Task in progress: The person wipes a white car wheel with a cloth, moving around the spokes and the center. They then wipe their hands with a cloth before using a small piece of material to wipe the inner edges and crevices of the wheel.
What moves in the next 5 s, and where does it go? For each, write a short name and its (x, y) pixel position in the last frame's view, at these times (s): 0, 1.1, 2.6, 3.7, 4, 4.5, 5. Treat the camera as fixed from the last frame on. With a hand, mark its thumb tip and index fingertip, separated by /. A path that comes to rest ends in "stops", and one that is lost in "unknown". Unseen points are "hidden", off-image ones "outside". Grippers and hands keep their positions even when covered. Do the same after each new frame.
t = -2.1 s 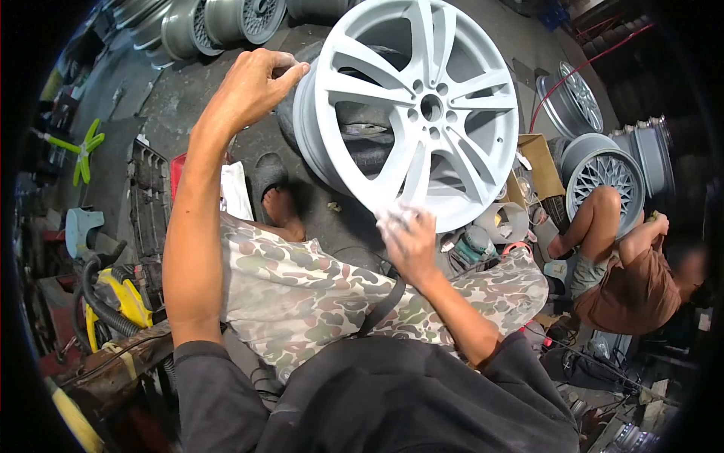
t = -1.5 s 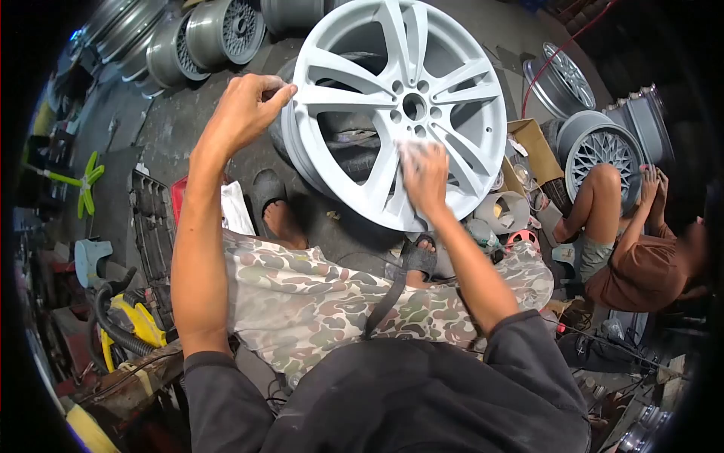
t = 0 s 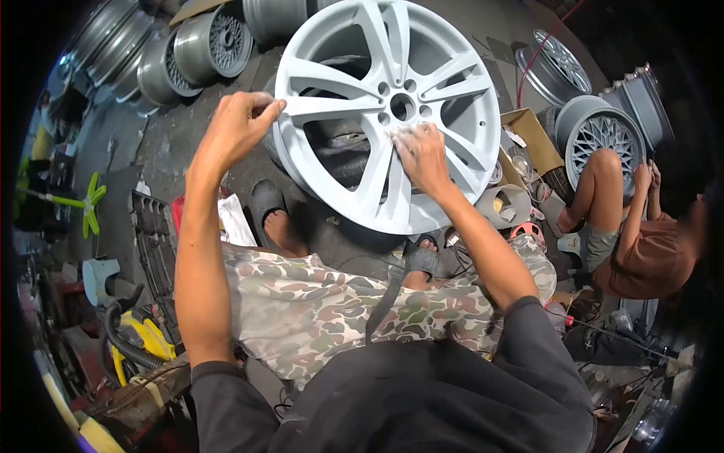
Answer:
small white cloth: (404, 133) (399, 161) (406, 221) (383, 211) (382, 209) (384, 203) (390, 230)
left hand: (281, 104)/(271, 110) (276, 98)/(267, 101) (288, 88)/(278, 95) (288, 96)/(276, 101) (296, 100)/(282, 108) stops
right hand: (399, 144)/(396, 134) (396, 173)/(396, 168) (405, 240)/(395, 224) (382, 217)/(386, 221) (380, 214)/(385, 218) (386, 207)/(389, 211) (385, 233)/(390, 246)

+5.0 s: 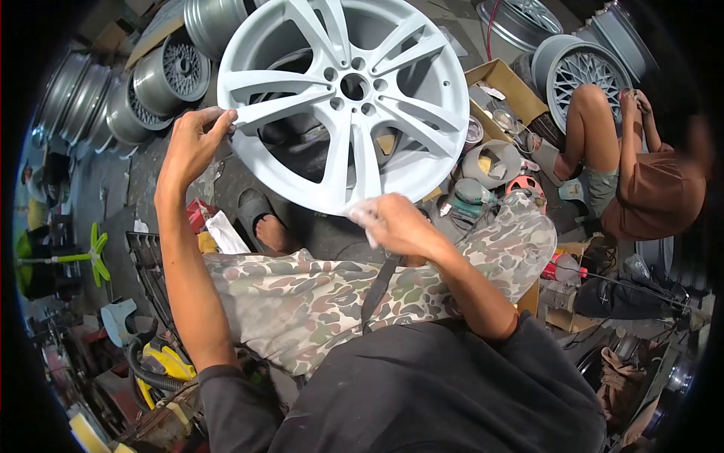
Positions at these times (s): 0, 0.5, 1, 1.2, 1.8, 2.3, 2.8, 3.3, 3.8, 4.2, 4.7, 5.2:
small white cloth: (360, 214) (355, 162) (353, 157) (349, 206) (353, 157) (365, 197) (362, 187) (364, 156) (359, 188) (364, 183) (380, 138) (434, 102)
left hand: (235, 112)/(229, 119) (231, 112)/(224, 124) (234, 104)/(228, 120) (233, 107)/(228, 119) (235, 107)/(231, 117) (340, 177)/(346, 167) (337, 166)/(345, 157) (275, 122)/(277, 107) (236, 132)/(223, 147) (248, 146)/(234, 173) (254, 134)/(253, 171) (239, 126)/(254, 156)
right hand: (353, 218)/(364, 230) (351, 158)/(342, 169) (349, 151)/(343, 165) (353, 186)/(344, 206) (349, 144)/(342, 158) (371, 199)/(363, 196) (369, 199)/(361, 184) (361, 162)/(372, 157) (359, 200)/(355, 193) (375, 189)/(360, 183) (387, 150)/(381, 141) (431, 98)/(432, 102)

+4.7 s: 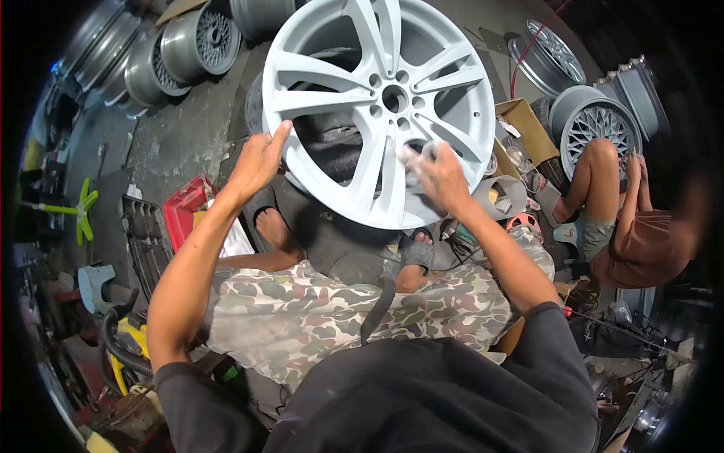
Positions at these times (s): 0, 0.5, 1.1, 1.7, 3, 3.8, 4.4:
small white cloth: (411, 156) (463, 130) (437, 166) (389, 116) (365, 122) (359, 135) (384, 123)
left hand: (290, 124)/(277, 161) (275, 112)/(280, 146) (273, 36)/(259, 65) (249, 59)/(242, 83) (236, 68)/(231, 93) (238, 76)/(231, 97) (256, 77)/(249, 99)
right hand: (415, 169)/(411, 159) (462, 126)/(460, 130) (434, 162)/(434, 166) (382, 125)/(382, 124) (364, 135)/(361, 129) (348, 137)/(352, 146) (380, 125)/(373, 130)

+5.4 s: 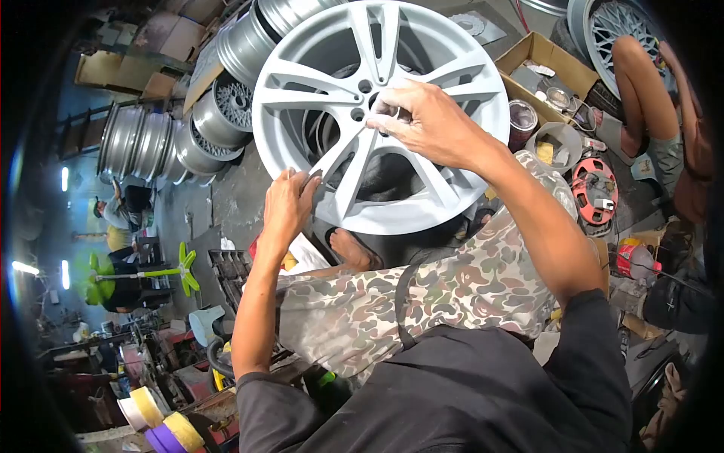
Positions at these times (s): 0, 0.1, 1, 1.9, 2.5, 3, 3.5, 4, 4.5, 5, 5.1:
small white cloth: (385, 108) (382, 105) (379, 116) (403, 110) (424, 114) (418, 122) (422, 136) (428, 134) (426, 138) (426, 142) (422, 143)
small piece of gray sandpaper: hidden hidden hidden hidden (313, 155) (346, 119) (350, 119) (352, 103) (342, 116) (354, 132) (362, 122)
left hand: (314, 181)/(307, 177) (320, 184)/(310, 181) (352, 148)/(353, 141) (345, 157)/(345, 153) (331, 158)/(314, 160) (359, 127)/(345, 129) (361, 123)/(349, 126) (357, 110)/(349, 109) (342, 123)/(342, 118) (353, 149)/(355, 145) (363, 139)/(364, 136)
right hand: (372, 122)/(387, 117) (370, 126)/(383, 118) (372, 135)/(383, 128) (398, 129)/(405, 123) (421, 129)/(433, 124) (416, 138)/(426, 133) (420, 152)/(429, 144) (424, 151)/(431, 144) (422, 154)/(429, 146) (422, 159)/(432, 151) (418, 160)/(427, 153)

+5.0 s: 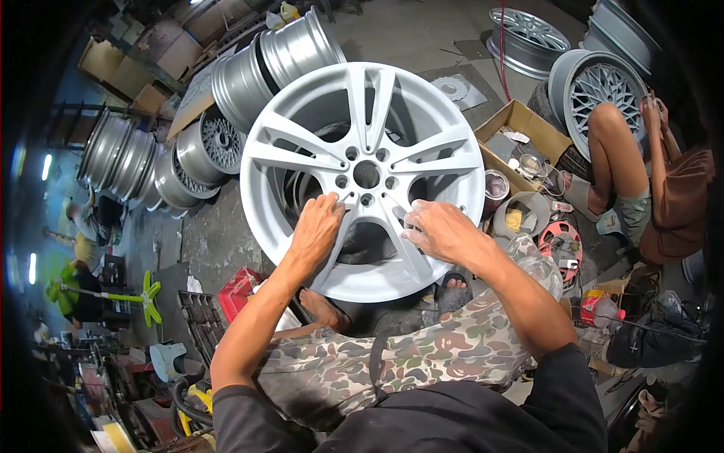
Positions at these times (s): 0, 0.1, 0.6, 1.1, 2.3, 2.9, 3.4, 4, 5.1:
small white cloth: (409, 219) (406, 220) (415, 224) (411, 221) (433, 172) (256, 398) hidden hidden hidden
small piece of gray sandpaper: (340, 200) (348, 190) (346, 194) (348, 191) (397, 158) outside (258, 72) (263, 106) (235, 161)
left hand: (337, 217)/(340, 213) (348, 208)/(349, 205) (343, 210)/(343, 207) (346, 211)/(346, 210) (403, 169)/(394, 162) (290, 4)/outside (271, 83)/(260, 72) (277, 116)/(266, 104) (248, 169)/(243, 159)
right hand: (406, 235)/(414, 227) (401, 237)/(410, 229) (410, 240)/(419, 234) (403, 236)/(415, 230) (421, 177)/(429, 164) (248, 363)/(255, 406) (268, 382)/(283, 431) (272, 388)/(297, 438) (286, 389)/(304, 430)

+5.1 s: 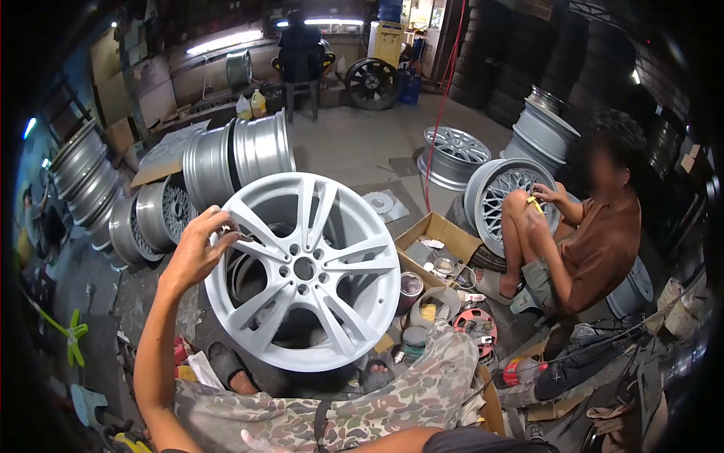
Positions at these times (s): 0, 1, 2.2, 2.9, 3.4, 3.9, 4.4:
white alloy car wheel: (303, 270) (303, 270) (303, 270) (300, 272) (296, 274) (288, 278) (288, 278)
small white cloth: hidden (308, 350) (273, 317) (271, 309) (249, 337) (304, 312) (346, 311)
small piece of gray sandpaper: (226, 230) (245, 277) (216, 274) hidden hidden (207, 265) hidden
left hand: (235, 239)/(232, 231) (250, 282)/(244, 278) (220, 277)/(220, 275) (227, 307)/(213, 310) (212, 276)/(204, 290) (215, 259)/(211, 272) (264, 307)/(265, 310)
right hand: (241, 429)/outside (314, 322)/(313, 349) (268, 321)/(276, 320) (267, 315)/(272, 316) (246, 344)/(257, 345) (299, 308)/(299, 305) (334, 311)/(336, 309)

